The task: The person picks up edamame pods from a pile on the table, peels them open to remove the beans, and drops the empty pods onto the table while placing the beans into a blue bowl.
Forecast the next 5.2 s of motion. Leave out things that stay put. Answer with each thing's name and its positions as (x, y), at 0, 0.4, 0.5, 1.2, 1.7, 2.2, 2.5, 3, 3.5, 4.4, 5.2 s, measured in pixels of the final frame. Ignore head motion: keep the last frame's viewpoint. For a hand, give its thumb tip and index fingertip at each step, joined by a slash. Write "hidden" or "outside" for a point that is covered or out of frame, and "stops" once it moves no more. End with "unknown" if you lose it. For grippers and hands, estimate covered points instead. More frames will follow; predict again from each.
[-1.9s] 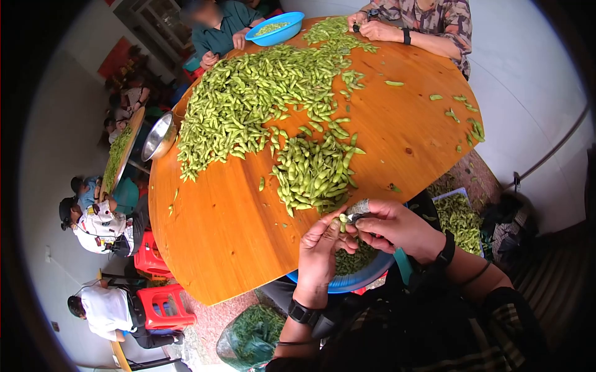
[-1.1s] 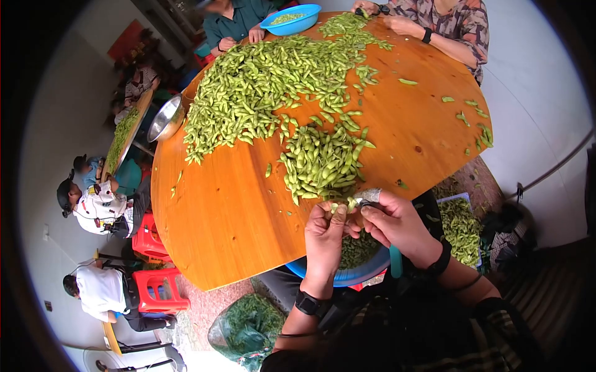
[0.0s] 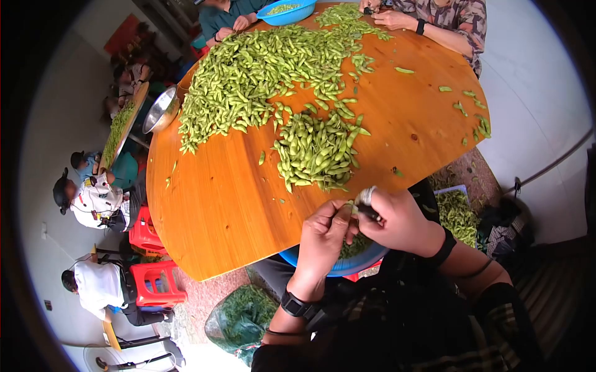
small black pod cutter: (369, 212) (367, 190) (367, 191) (367, 237) (368, 221) (363, 228) (368, 226) (453, 197) (466, 235) (393, 236) (386, 229)
green edamame pod: (352, 206) (354, 202) (355, 206) (351, 244) (357, 237) (349, 221) (353, 232) (433, 191) hidden hidden hidden
left hand: (349, 207)/(355, 205) (352, 209)/(352, 203) (352, 213)/(355, 206) (341, 242)/(342, 236) (345, 239)/(348, 233) (346, 228)/(348, 222) (344, 228)/(354, 223) (347, 242)/(348, 235) (374, 237)/(370, 237) (371, 239)/(376, 219) (360, 234)/(367, 217)
right hand: (362, 215)/(369, 206) (361, 201)/(369, 205) (362, 207)/(370, 210) (358, 245)/(364, 241) (362, 238)/(369, 239) (361, 235)/(370, 225) (359, 236)/(371, 227) (443, 202)/(448, 202) (463, 237)/(461, 231) (389, 241)/(392, 250) (380, 237)/(379, 241)

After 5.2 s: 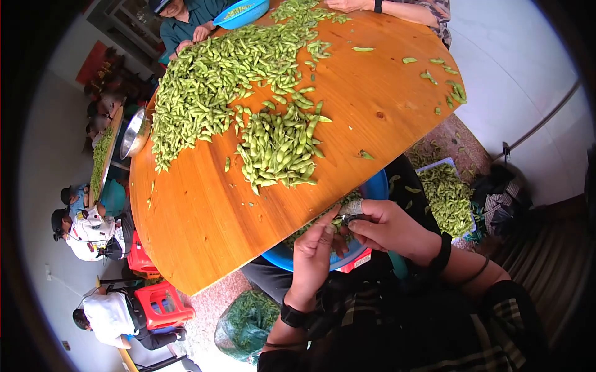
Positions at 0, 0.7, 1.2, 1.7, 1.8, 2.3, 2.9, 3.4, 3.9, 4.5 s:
small black pod cutter: (358, 219) (353, 225) (442, 188) (451, 214) (451, 214) (447, 218) (430, 230) (430, 227) (411, 241) (421, 228)
green edamame pod: (338, 223) (328, 224) (421, 178) hidden hidden hidden hidden hidden hidden hidden
left hand: (332, 227)/(338, 208) (327, 227)/(334, 206) (326, 235)/(331, 224) (342, 222)/(343, 216) (343, 223)/(343, 217) (313, 227)/(315, 228) (345, 225)/(345, 220) (342, 220)/(342, 222) (346, 259)/(349, 260) (344, 224)/(340, 220)
right hand: (353, 228)/(352, 232) (343, 230)/(338, 228) (434, 190)/(430, 184) (447, 213)/(446, 211) (447, 214)/(446, 211) (443, 218)/(442, 214) (424, 230)/(428, 229) (424, 227)/(429, 226) (407, 242)/(411, 237) (417, 231)/(420, 227)

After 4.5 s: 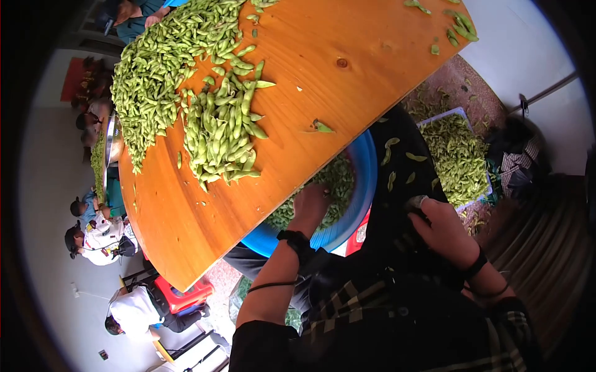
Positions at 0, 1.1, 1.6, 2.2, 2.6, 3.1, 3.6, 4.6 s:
small black pod cutter: (419, 214) (412, 222) (418, 215) (411, 216) (382, 227) (441, 220) (451, 202) hidden
small pale edamame piece: hidden hidden hidden (314, 211) (306, 231) hidden hidden hidden
left hand: (330, 199)/(326, 193) (287, 213)/(286, 212) (312, 201)/(312, 198) (309, 215)/(317, 211) (299, 235)/(317, 231) (413, 235)/(418, 231) (309, 179)/(305, 177) (347, 167)/(342, 160)
right hand: (413, 218)/(417, 211) (407, 227)/(412, 221) (412, 219)/(418, 215) (405, 222)/(413, 218) (373, 235)/(386, 230) (435, 219)/(435, 211) (449, 205)/(450, 200) (437, 184)/(445, 184)

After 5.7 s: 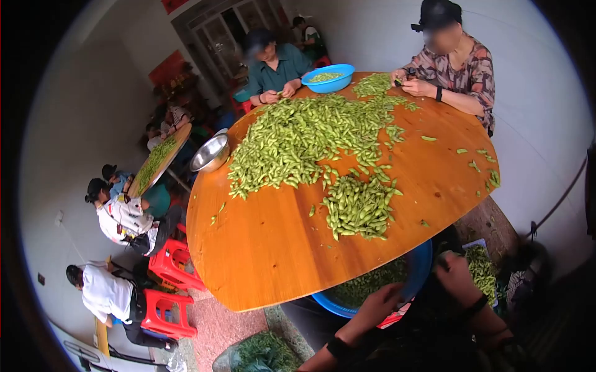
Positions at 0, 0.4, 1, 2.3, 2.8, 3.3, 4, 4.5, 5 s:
small black pod cutter: (442, 264) (450, 263) (450, 239) hidden (412, 250) (413, 253) (415, 257) (413, 258) (487, 245)
left hand: (398, 293)/(403, 288) (390, 228)/(385, 223) (390, 198)/(385, 196) unknown
right hand: (440, 267)/(444, 265) (450, 266)/(452, 264) (450, 244)/(449, 245) unknown

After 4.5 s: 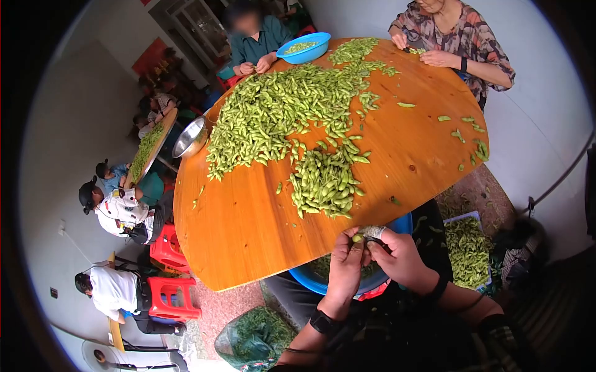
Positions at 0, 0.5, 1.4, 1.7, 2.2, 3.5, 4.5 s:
small black pod cutter: (376, 242) (471, 226) (378, 226) (382, 232) (383, 230) (370, 233) (369, 231)
green edamame pod: hidden hidden (362, 224) (366, 230) (367, 233) (359, 236) (354, 236)
left hand: (358, 240)/(363, 228) (349, 242)/(354, 232) (364, 236)/(360, 216) (366, 240)/(365, 226) (360, 237)/(367, 222) (372, 250)/(361, 226) (347, 240)/(351, 232)
right hand: (371, 244)/(362, 235) (464, 226)/(465, 226) (376, 232)/(375, 241) (377, 236)/(374, 243) (381, 237)/(377, 244) (361, 239)/(363, 240) (359, 235)/(369, 237)

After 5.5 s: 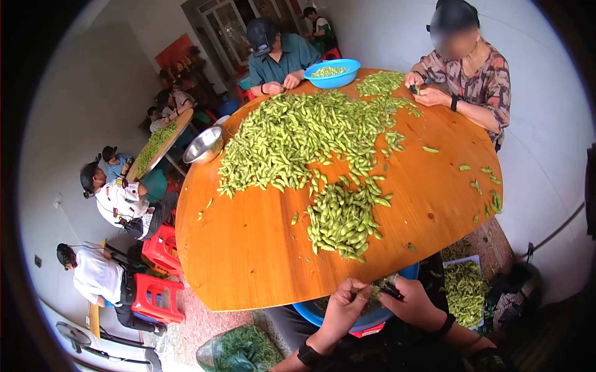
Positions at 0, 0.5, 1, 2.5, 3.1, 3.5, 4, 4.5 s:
small black pod cutter: (391, 291) (392, 294) (390, 294) (449, 275) (462, 283) (460, 280) (416, 268) (368, 284)
green edamame pod: hidden hidden hidden hidden hidden hidden (377, 254) (335, 274)
left hand: (370, 288)/(369, 287) (378, 294)/(375, 294) (358, 295)/(363, 293) (365, 304)/(372, 293) (345, 218)/(346, 203) (357, 219)/(359, 213) (376, 257)/(377, 247) (344, 279)/(344, 265)
right hand: (379, 295)/(387, 293) (382, 299)/(393, 299) (377, 301)/(387, 299) (441, 274)/(446, 276) (462, 287)/(462, 286) (459, 281)/(459, 278) (414, 279)/(412, 259) (365, 292)/(361, 281)

